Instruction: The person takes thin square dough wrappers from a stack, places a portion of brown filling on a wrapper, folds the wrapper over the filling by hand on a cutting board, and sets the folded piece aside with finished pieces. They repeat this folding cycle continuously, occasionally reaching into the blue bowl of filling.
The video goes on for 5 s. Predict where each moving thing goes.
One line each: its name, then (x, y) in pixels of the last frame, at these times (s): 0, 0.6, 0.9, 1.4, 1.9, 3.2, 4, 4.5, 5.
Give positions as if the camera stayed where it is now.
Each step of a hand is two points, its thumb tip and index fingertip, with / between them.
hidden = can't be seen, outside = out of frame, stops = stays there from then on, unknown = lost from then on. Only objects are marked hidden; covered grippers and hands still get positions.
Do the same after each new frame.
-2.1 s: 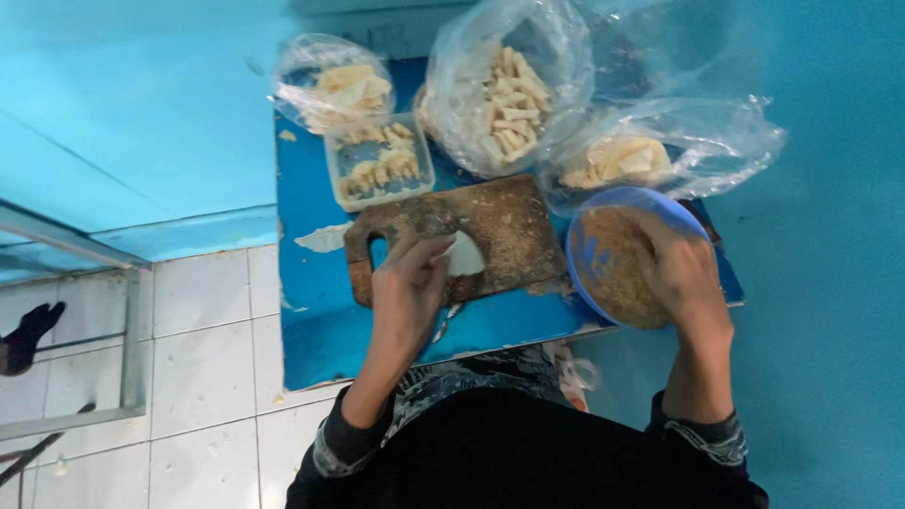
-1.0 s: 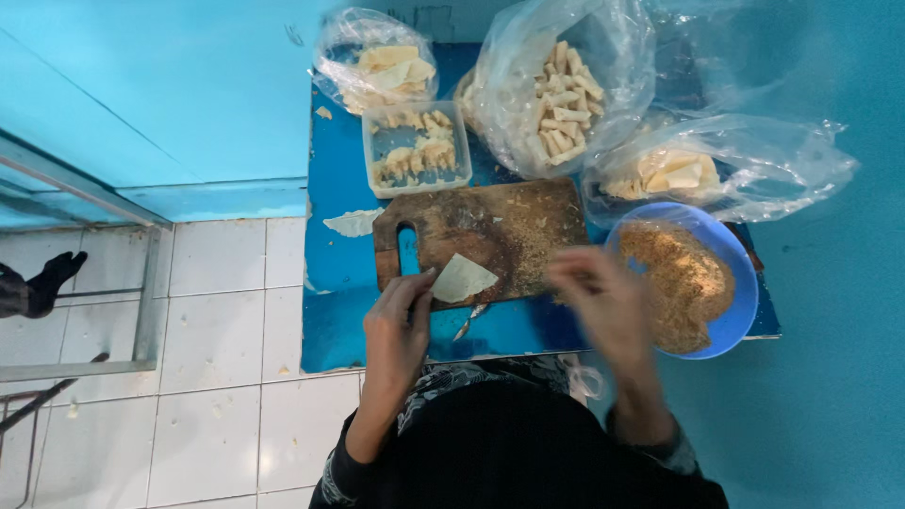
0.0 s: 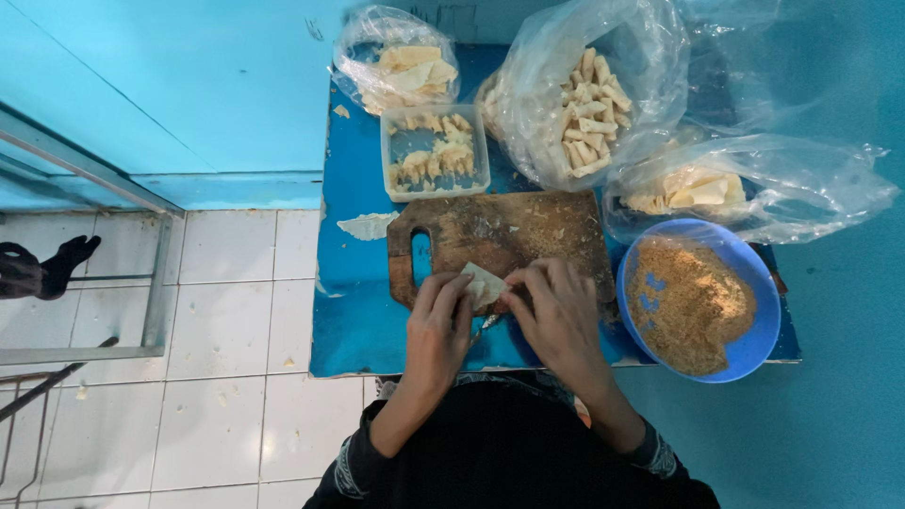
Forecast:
left hand: (468, 297)/(468, 274) (472, 295)/(467, 279) (471, 297)/(466, 284) (466, 305)/(464, 295) (467, 318)/(460, 300) (460, 285)/(448, 281) (463, 298)/(459, 292) stops
right hand: (502, 296)/(513, 280) (503, 295)/(513, 292) (502, 296)/(500, 284) (484, 294)/(491, 261) (486, 315)/(488, 298) (476, 288)/(485, 279) (476, 207)/(461, 174) (466, 192)/(472, 177) (519, 284)/(472, 271)

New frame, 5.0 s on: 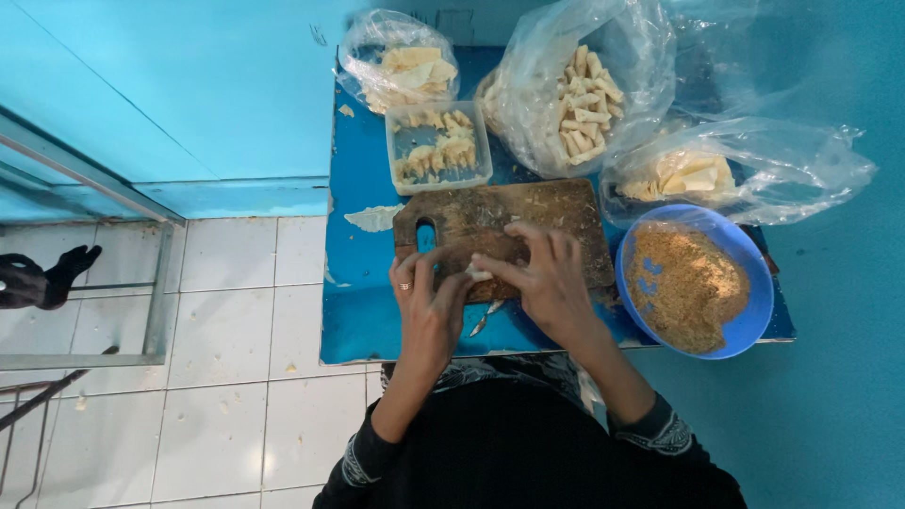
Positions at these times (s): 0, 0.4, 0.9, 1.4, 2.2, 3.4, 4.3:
stack of dough wrappers: hidden hidden hidden hidden hidden (707, 203) (515, 218)
left hand: (467, 285)/(468, 276) (468, 281)/(463, 274) (464, 275)/(460, 270) (447, 251)/(430, 232) (435, 275)/(421, 259) (428, 277)/(418, 268) (453, 293)/(453, 282)
right hand: (521, 269)/(476, 257) (476, 201)/(456, 163) (481, 286)/(485, 271) (482, 258)/(480, 243) (628, 108)/(626, 73) (745, 209)/(740, 184) (526, 241)/(532, 221)

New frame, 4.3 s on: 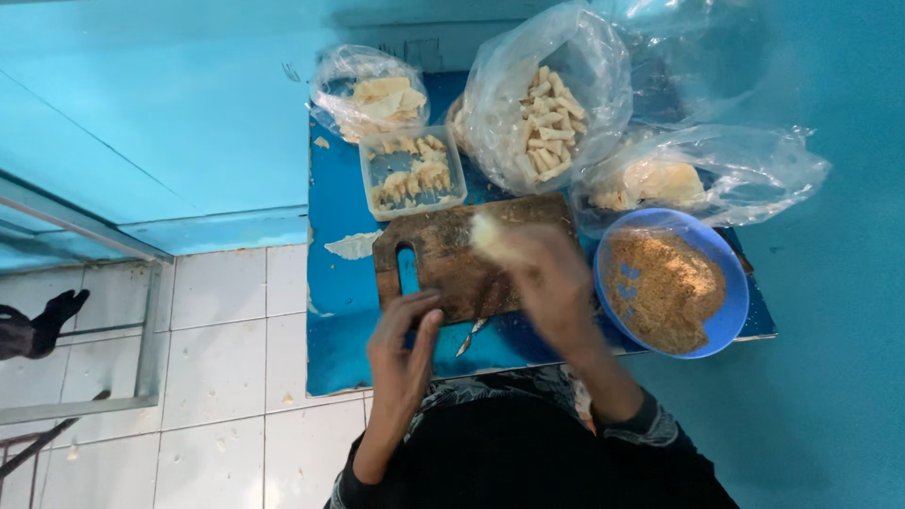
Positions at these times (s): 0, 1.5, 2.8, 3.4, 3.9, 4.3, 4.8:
stack of dough wrappers: (491, 238) (372, 308) (361, 316) stops
thin dough wrapper: hidden (499, 264) (466, 269) stops
left hand: (436, 316)/(436, 304) (359, 313)/(328, 272) (485, 309)/(468, 283) (479, 311)/(464, 286) (479, 311)/(464, 288) (472, 311)/(460, 296) (440, 280)/(422, 266)
right hand: (503, 259)/(506, 240) (518, 266)/(517, 225) (463, 208)/(446, 185) (477, 240)/(465, 222) (502, 272)/(474, 238) (624, 287)/(611, 246) (625, 322)/(621, 272)

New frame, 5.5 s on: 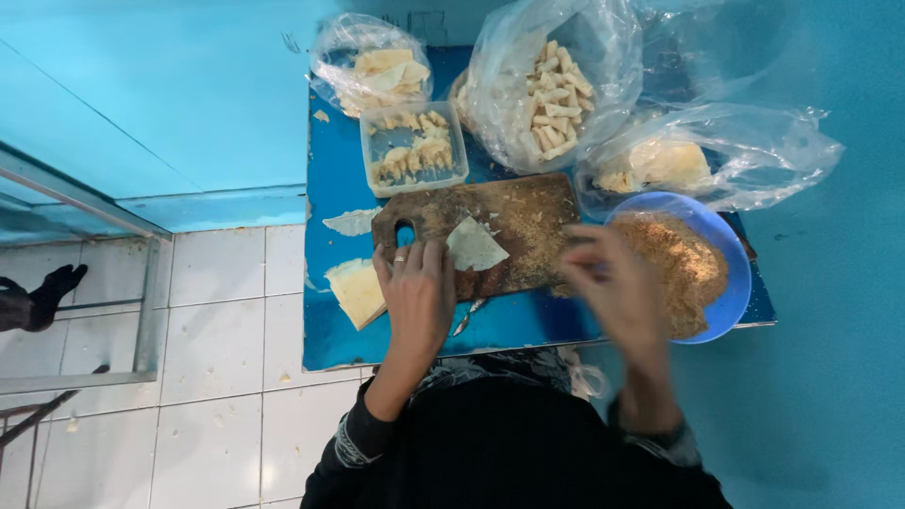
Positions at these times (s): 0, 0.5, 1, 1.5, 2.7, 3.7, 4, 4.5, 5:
left hand: (448, 257)/(440, 253) (435, 261)/(442, 246) (461, 254)/(456, 236) (459, 256)/(456, 249) (459, 251)/(454, 244) (461, 268)/(462, 243) (459, 270)/(460, 256) (461, 246)/(456, 233) (449, 253)/(454, 242)
right hand: (562, 268)/(572, 233) (508, 252)/(513, 238) (505, 261)/(503, 241) (496, 258)/(506, 248) (480, 244)/(479, 238) (491, 257)/(495, 248) (485, 267)/(482, 247) (480, 249)/(491, 242) (481, 253)/(481, 244)

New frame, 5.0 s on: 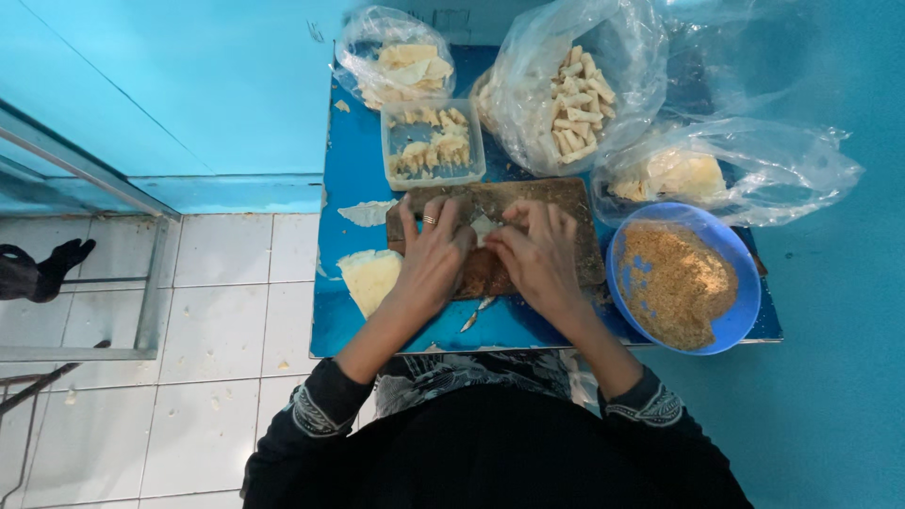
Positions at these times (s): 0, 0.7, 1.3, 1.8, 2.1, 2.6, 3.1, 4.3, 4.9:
thin dough wrapper: (484, 230) (482, 244) (480, 229) (510, 202) hidden hidden hidden hidden hidden
thin dough wrapper: hidden hidden hidden hidden hidden (422, 264) (472, 245) (485, 260) (524, 240)
left hand: (460, 250)/(465, 239) (473, 260)/(476, 240) (420, 261)/(423, 234) (393, 308)/(376, 283) (385, 292)/(380, 280) (405, 271)/(406, 268) (432, 270)/(428, 248) (465, 288)/(461, 277) (395, 279)/(406, 276)
right hand: (491, 252)/(492, 243) (491, 256)/(495, 250) (487, 210)/(495, 204) (530, 212)/(530, 197) (589, 125)/(605, 75) (415, 274)/(416, 216) (468, 278)/(464, 237) (495, 253)/(489, 250) (536, 238)/(531, 226)

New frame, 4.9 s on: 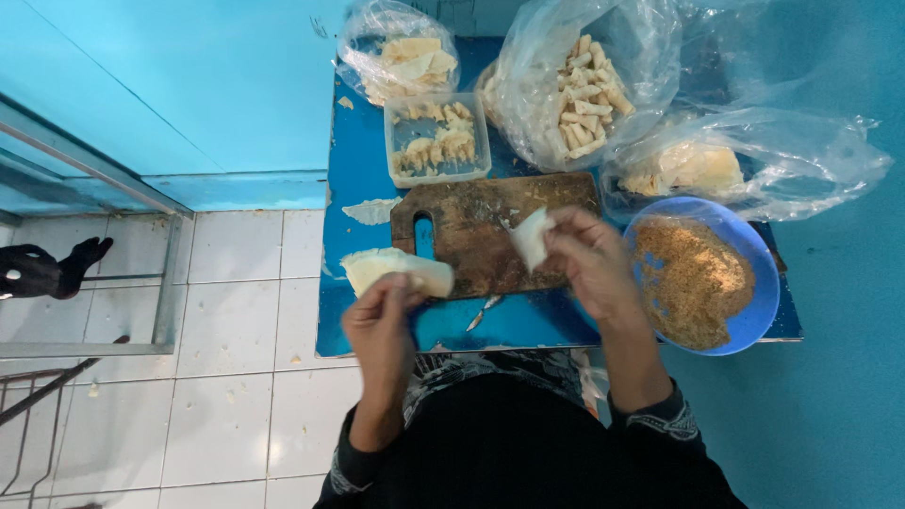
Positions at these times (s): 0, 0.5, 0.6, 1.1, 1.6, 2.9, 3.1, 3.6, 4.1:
thin dough wrapper: (530, 238) (467, 253) (464, 244) (464, 244) (464, 244) hidden hidden hidden hidden
thin dough wrapper: (423, 276) (415, 274) (446, 276) (471, 291) (468, 262) (476, 254) (476, 254) (468, 254) (477, 254)
left hand: (400, 278)/(410, 275) (401, 296)/(394, 278) (434, 296)/(429, 287) (471, 293)/(437, 244) (460, 276)/(456, 258) (464, 287)/(469, 258) stops
right hand: (543, 235)/(538, 223) (513, 264)/(498, 251) (491, 285)/(483, 263) (499, 299)/(494, 290) (481, 257)/(490, 224) (453, 181)/(453, 160) (484, 208)/(469, 196) (500, 271)/(474, 230) (548, 236)/(501, 214)

